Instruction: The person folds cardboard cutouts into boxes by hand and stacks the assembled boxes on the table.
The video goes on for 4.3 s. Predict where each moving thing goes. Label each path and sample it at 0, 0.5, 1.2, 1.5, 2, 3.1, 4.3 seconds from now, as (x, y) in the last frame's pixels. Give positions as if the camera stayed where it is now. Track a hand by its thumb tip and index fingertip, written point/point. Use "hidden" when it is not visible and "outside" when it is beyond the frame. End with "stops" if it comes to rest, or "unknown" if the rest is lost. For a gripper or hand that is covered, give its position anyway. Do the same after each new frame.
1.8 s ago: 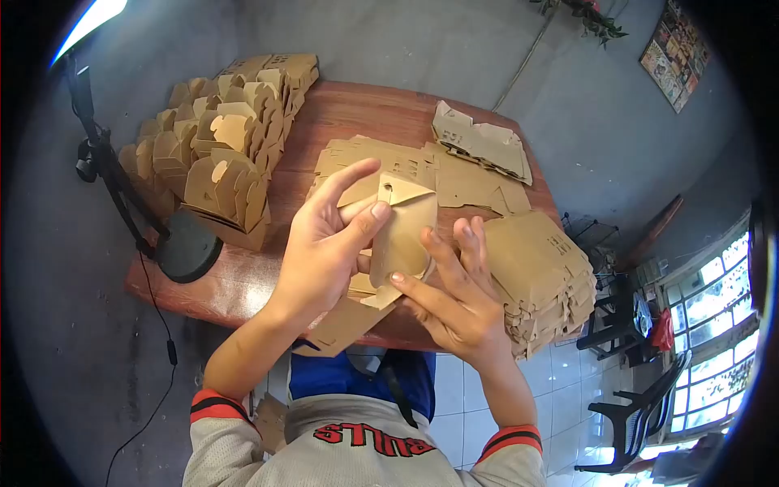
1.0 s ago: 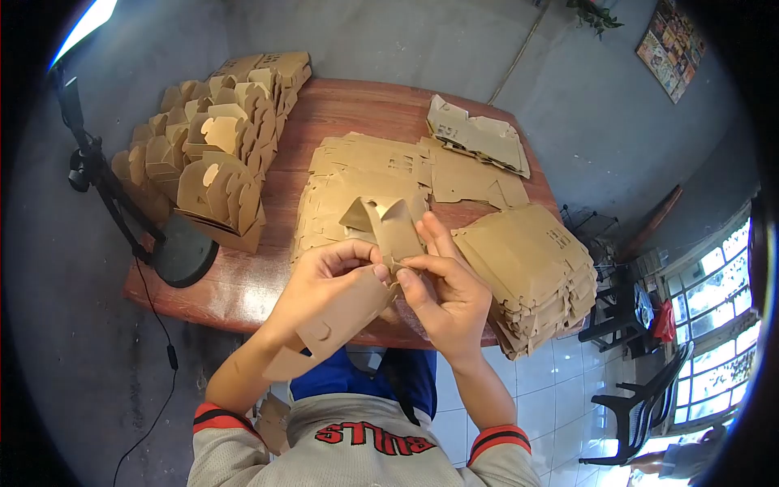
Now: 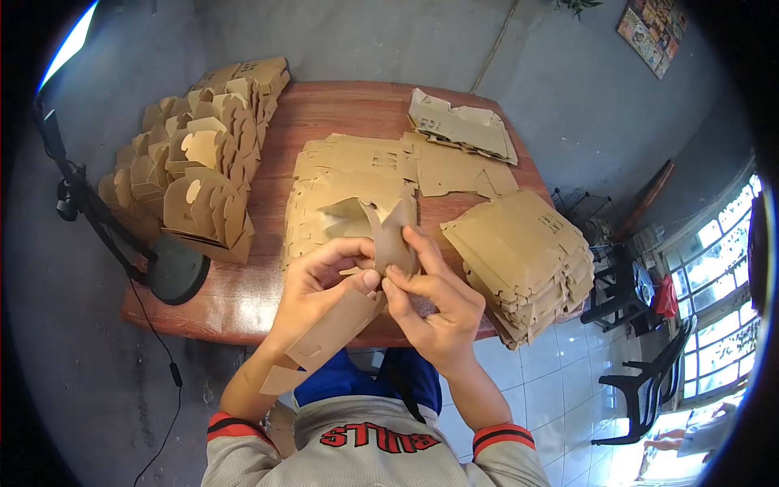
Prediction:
brown EAT ME cardboard box: (365, 258) (371, 282) (374, 291) (373, 222) (371, 204) (375, 224) (355, 223)
left hand: (370, 269)/(378, 250) (356, 253)/(379, 251) (377, 391)/(398, 383) (370, 344)/(391, 332) (379, 266)/(385, 262) (362, 261)/(365, 253) (361, 261)/(361, 249)
right hand: (385, 286)/(392, 268) (390, 327)/(387, 292) (487, 247)/(445, 220) (491, 271)/(485, 245) (387, 283)/(390, 269) (407, 251)/(415, 227) (372, 280)/(379, 260)

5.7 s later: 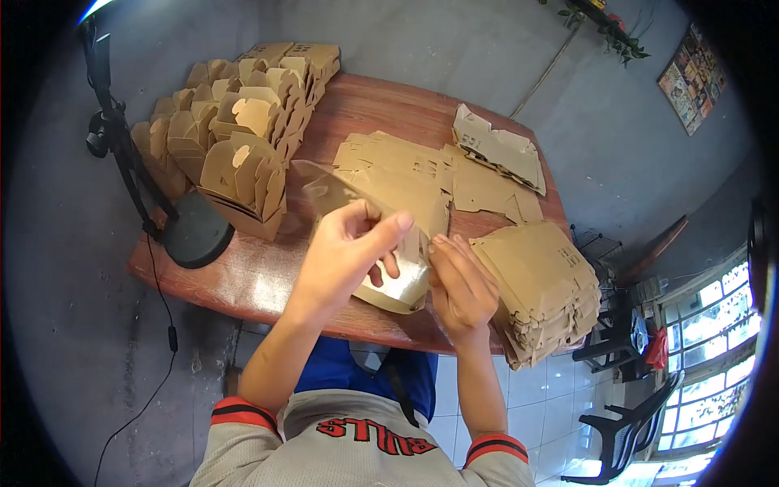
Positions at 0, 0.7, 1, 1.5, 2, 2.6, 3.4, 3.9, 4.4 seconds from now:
brown EAT ME cardboard box: (392, 250) (380, 250) (383, 247) (392, 263) (387, 268) (404, 257) (409, 268) (428, 263) (435, 264)
left hand: (404, 214)/(400, 231) (406, 271)/(407, 251) (413, 268)/(413, 249) (418, 276)/(419, 250) (419, 274)/(420, 254) (361, 265)/(344, 233) (363, 241)/(364, 230) (391, 257)/(393, 248) (397, 259)/(390, 250)
right hand: (434, 262)/(436, 249) (426, 259)/(433, 247) (428, 263)/(433, 250) (432, 273)/(444, 261) (421, 279)/(445, 263) (478, 237)/(487, 244) (411, 235)/(393, 245) (410, 264)/(416, 259) (406, 277)/(414, 252)

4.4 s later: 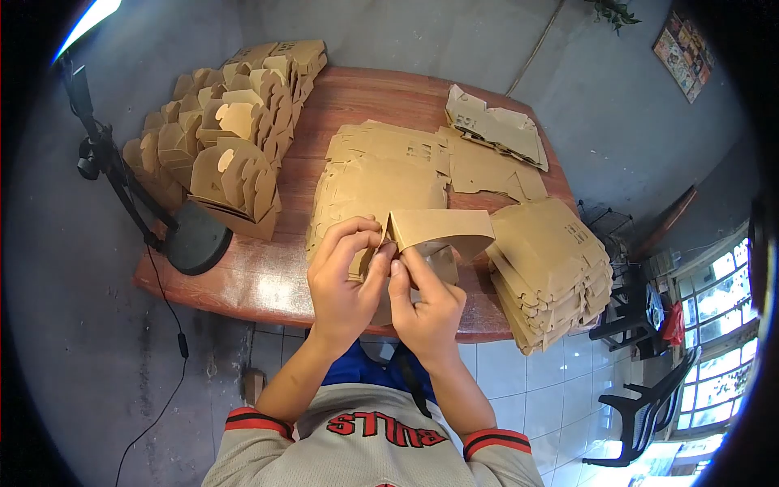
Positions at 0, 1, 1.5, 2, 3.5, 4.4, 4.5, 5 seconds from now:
brown EAT ME cardboard box: (426, 250) (414, 248) (420, 250) (412, 248) (385, 293) (393, 278) stops
left hand: (387, 247)/(378, 239) (375, 246)/(372, 241) (376, 251)/(368, 230) (367, 239)/(361, 226) (332, 326)/(339, 292) (352, 311)/(361, 287) (353, 310)/(359, 283) (353, 304)/(355, 279)
right hand: (396, 265)/(403, 239) (392, 249)/(387, 239) (392, 237)/(390, 234) (376, 226)/(372, 220) (438, 312)/(440, 273) (392, 299)/(404, 282) (365, 325)/(384, 293) (372, 317)/(384, 289)

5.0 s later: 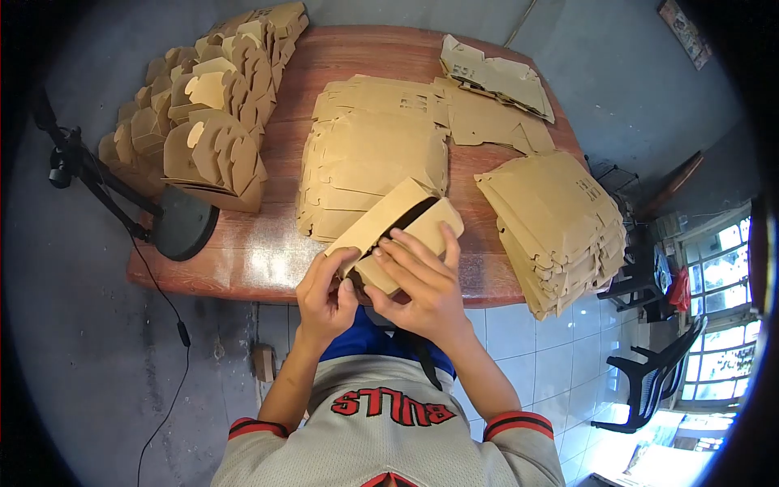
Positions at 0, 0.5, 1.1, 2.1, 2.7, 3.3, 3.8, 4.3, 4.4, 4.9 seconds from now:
brown EAT ME cardboard box: (394, 237) (401, 239) (386, 244) (388, 181) (323, 21) (304, 24) (321, 26) (368, 7) (370, 10) (323, 15)
stack of nested open cardboard boxes: (256, 45) (256, 45) (256, 45) (256, 45) (256, 45) (256, 45) (265, 40) (269, 71) (270, 76) (248, 70)
left hand: (349, 276)/(349, 248) (389, 301)/(366, 258) (360, 291)/(340, 260) (358, 222)/(329, 190) (374, 231)/(365, 181) (270, 176)/(283, 174) outside (276, 6)/(261, 20) (282, 14)/(267, 25) (271, 28)/(265, 27)
right hand: (371, 289)/(382, 257) (388, 281)/(389, 267) (441, 222)/(445, 184) (450, 212)/(441, 189) (340, 9)/(345, 23) (320, 15)/(324, 31) (337, 19)/(335, 43) (392, 7)/(387, 24) (394, 10)/(389, 28) (343, 9)/(341, 27)

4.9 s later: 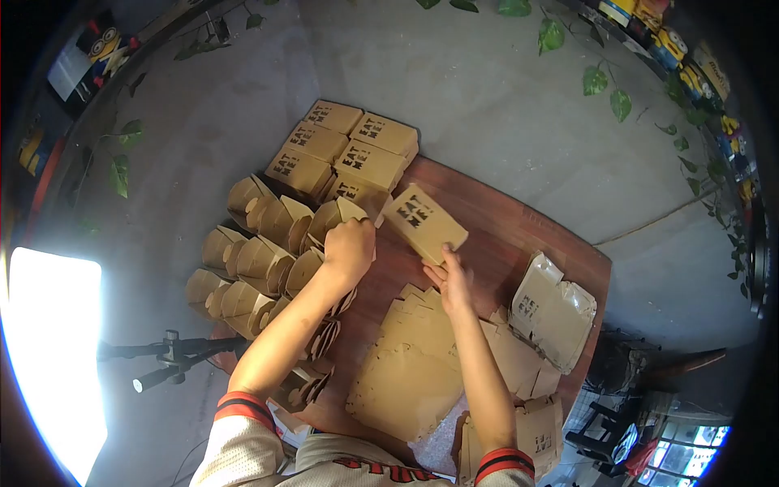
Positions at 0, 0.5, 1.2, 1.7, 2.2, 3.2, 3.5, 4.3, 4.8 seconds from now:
brown EAT ME cardboard box: (426, 224) (362, 203) (349, 197) (366, 198) (366, 198) hidden hidden hidden hidden
brown cardboard box cutout with shiny lining: (408, 384) (408, 384) (408, 384) (408, 384) (408, 384) (419, 389) (389, 391) (416, 429) (408, 449)
stack of nested open cardboard boxes: (338, 228) (342, 234) (344, 235) (356, 245) stops
left hand: (366, 243)/(361, 236) (360, 251)/(355, 249) (373, 261)/(360, 240) (425, 451)/(436, 435) (379, 432)/(401, 421) (375, 429)/(378, 437) (328, 450)/(329, 443) (392, 477)/(400, 467) (384, 482)/(397, 477)
right hand: (446, 245)/(439, 246) (380, 212)/(387, 222) (385, 219)/(381, 222) (521, 344)/(516, 336) (490, 486)/(502, 474) (414, 484)/(417, 478) (400, 479)/(406, 466) (377, 483)/(393, 480) outside/(385, 486)

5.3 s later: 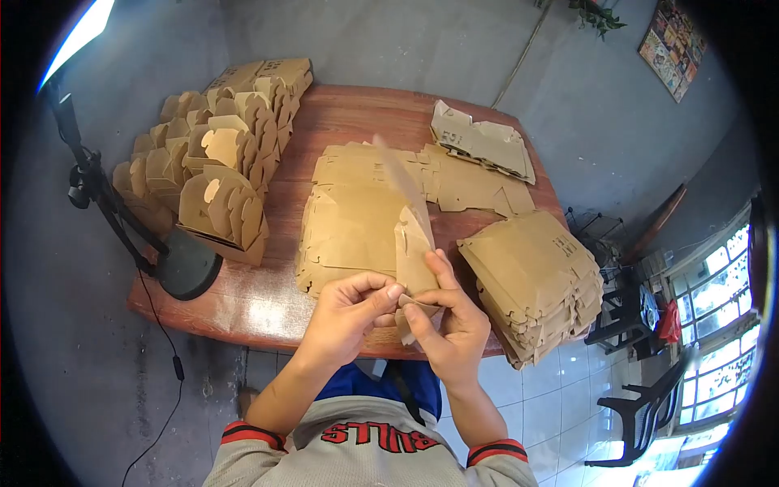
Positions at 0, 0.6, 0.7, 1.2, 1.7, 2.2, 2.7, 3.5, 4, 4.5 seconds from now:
brown cardboard box cutout with shiny lining: (411, 243) (430, 246) (432, 248) (436, 249) (430, 247) (429, 249) (431, 243) (388, 257) (379, 257) (389, 257)
left hand: (386, 288)/(400, 286) (413, 301)/(431, 307) (418, 303)/(434, 308) (431, 310)/(446, 316) (425, 294)/(428, 292) (418, 273)/(420, 282) (401, 262)/(411, 262) (392, 284)/(394, 281) (399, 292)/(396, 290) (399, 289)/(399, 286)
right hand: (410, 309)/(416, 298) (440, 308)/(449, 310) (445, 309)/(454, 310) (451, 313)/(462, 316) (439, 314)/(442, 311) (405, 335)/(411, 311) (394, 332)/(392, 315) (422, 293)/(427, 278) (428, 305)/(437, 278) (432, 309)/(422, 297)

